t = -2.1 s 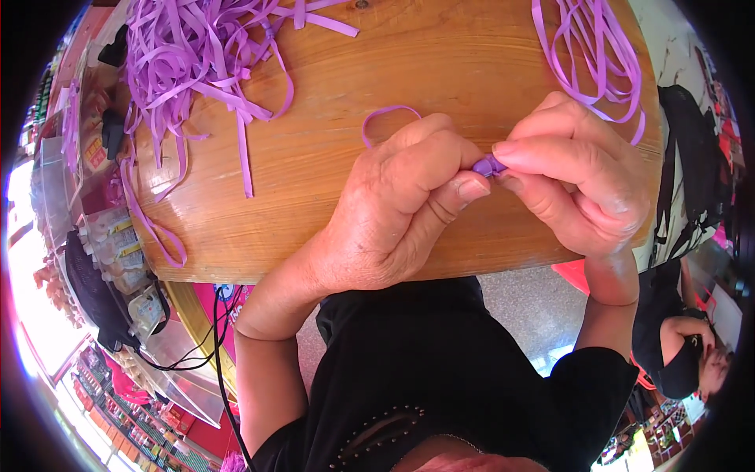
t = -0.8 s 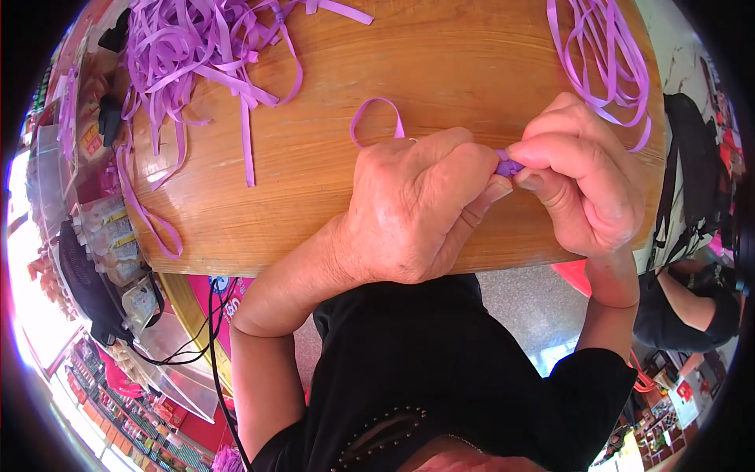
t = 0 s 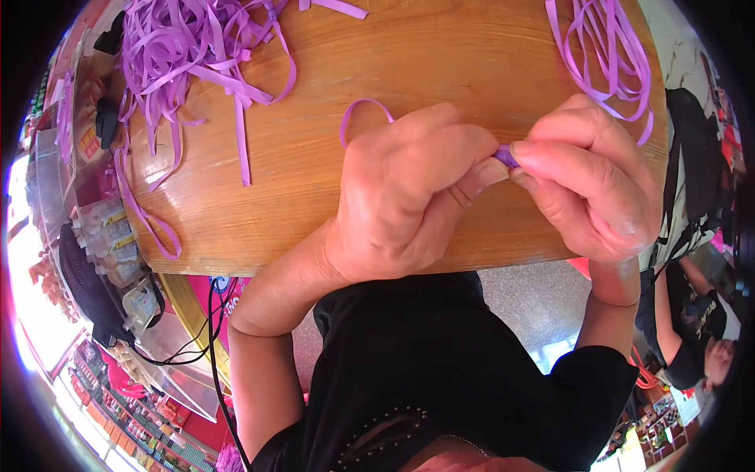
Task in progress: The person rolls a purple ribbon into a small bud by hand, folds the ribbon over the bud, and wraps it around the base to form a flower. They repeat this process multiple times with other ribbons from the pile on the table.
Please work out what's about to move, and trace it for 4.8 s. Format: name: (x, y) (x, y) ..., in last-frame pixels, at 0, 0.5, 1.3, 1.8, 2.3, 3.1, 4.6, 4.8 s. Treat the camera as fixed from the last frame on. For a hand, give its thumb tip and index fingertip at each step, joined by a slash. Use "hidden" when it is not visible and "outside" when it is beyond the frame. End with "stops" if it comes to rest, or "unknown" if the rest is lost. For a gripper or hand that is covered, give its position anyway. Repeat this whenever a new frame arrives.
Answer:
purple ribbon with plastic clasp: (506, 157) (507, 161) (503, 141) (508, 151) (511, 146) (505, 150) (515, 192) (512, 186)
left hand: (490, 161)/(486, 149) (493, 175)/(493, 162) (488, 156)/(482, 136) (491, 164)/(488, 143) (492, 165)/(486, 143) (500, 171)/(506, 136) (505, 218)/(499, 191) (504, 218)/(500, 177)
right hand: (525, 164)/(528, 144) (516, 171)/(523, 148) (512, 170)/(519, 98) (509, 156)/(522, 132) (504, 165)/(520, 116) (518, 165)/(527, 135) (515, 213)/(525, 174) (501, 200)/(520, 177)

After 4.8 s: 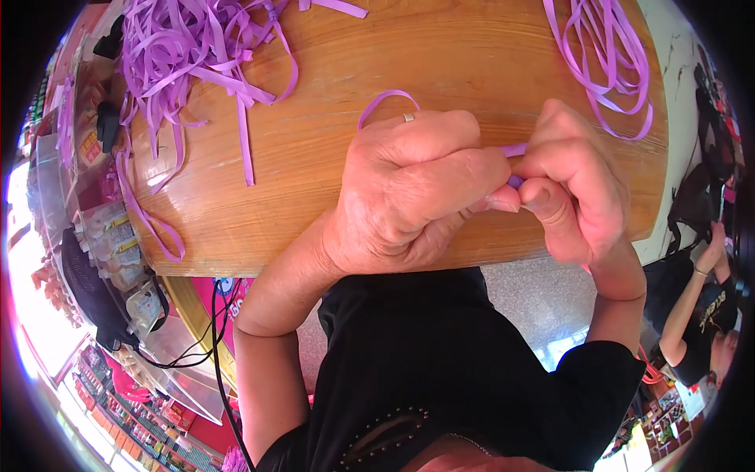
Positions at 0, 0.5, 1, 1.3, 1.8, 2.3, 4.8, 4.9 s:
purple ribbon with plastic clasp: (516, 181) (514, 180) (508, 154) (505, 158) (518, 205) (530, 220) (512, 149) (511, 149)
left hand: (508, 213)/(503, 172) (506, 212)/(498, 175) (498, 168)/(488, 144) (499, 177)/(490, 155) (513, 226)/(502, 197) (530, 239)/(517, 219) (503, 163)/(500, 151) (504, 164)/(500, 150)
right hand: (505, 195)/(523, 172) (529, 172)/(513, 199) (499, 192)/(520, 123) (512, 176)/(522, 150) (512, 212)/(531, 192) (513, 223)/(541, 204) (537, 150)/(541, 135) (537, 152)/(542, 137)

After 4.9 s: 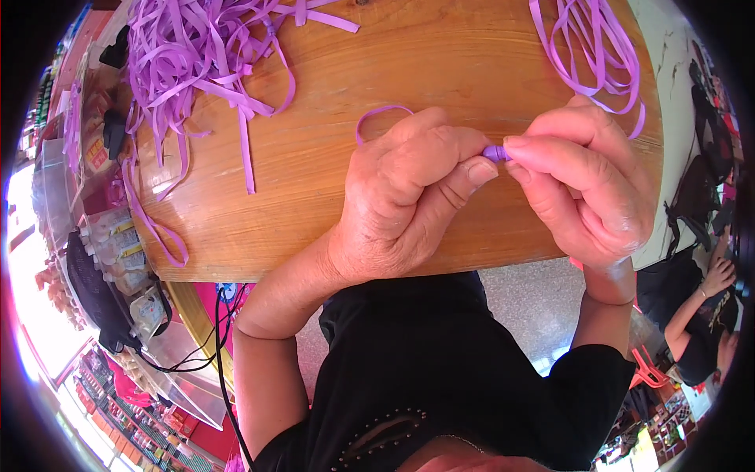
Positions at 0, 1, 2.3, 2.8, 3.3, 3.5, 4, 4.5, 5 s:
purple ribbon with plastic clasp: (494, 153) (497, 173) (497, 180) (500, 202) (493, 154) (494, 155) (487, 140) (492, 154) (464, 135)
left hand: (488, 168)/(484, 155) (482, 186)/(481, 172) (498, 209)/(489, 166) (493, 231)/(483, 193) (502, 225)/(474, 226) (510, 179)/(487, 205) (482, 156)/(483, 170) (490, 175)/(489, 155) (470, 172)/(477, 151)
right hand: (521, 155)/(521, 140) (530, 176)/(516, 162) (505, 188)/(505, 155) (517, 211)/(517, 188) (502, 206)/(511, 185) (501, 185)/(510, 169) (497, 181)/(494, 126) (519, 150)/(508, 103) (532, 163)/(536, 138)

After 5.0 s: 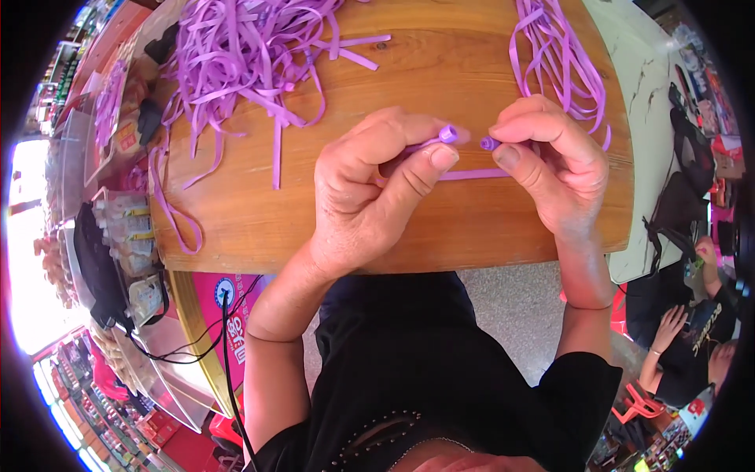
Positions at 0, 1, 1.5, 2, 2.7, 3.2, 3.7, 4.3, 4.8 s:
purple ribbon with plastic clasp: (448, 136) (414, 333) (421, 307) (411, 285) (412, 266) (420, 254) (428, 263) stops
left hand: (453, 161)/(457, 146) (439, 317)/(430, 314) (426, 282)/(422, 269) (418, 268)/(412, 256) (426, 267)/(430, 232) (427, 266)/(426, 246) (398, 260)/(401, 246) (414, 272)/(415, 256) (423, 285)/(416, 258)
right hand: (498, 157)/(497, 136) (457, 305)/(456, 297) (457, 282)/(443, 269) (421, 289)/(430, 284) (444, 262)/(453, 254) (419, 262)/(426, 251) (436, 265)/(442, 256) (428, 266)/(436, 255) (439, 266)/(441, 258)

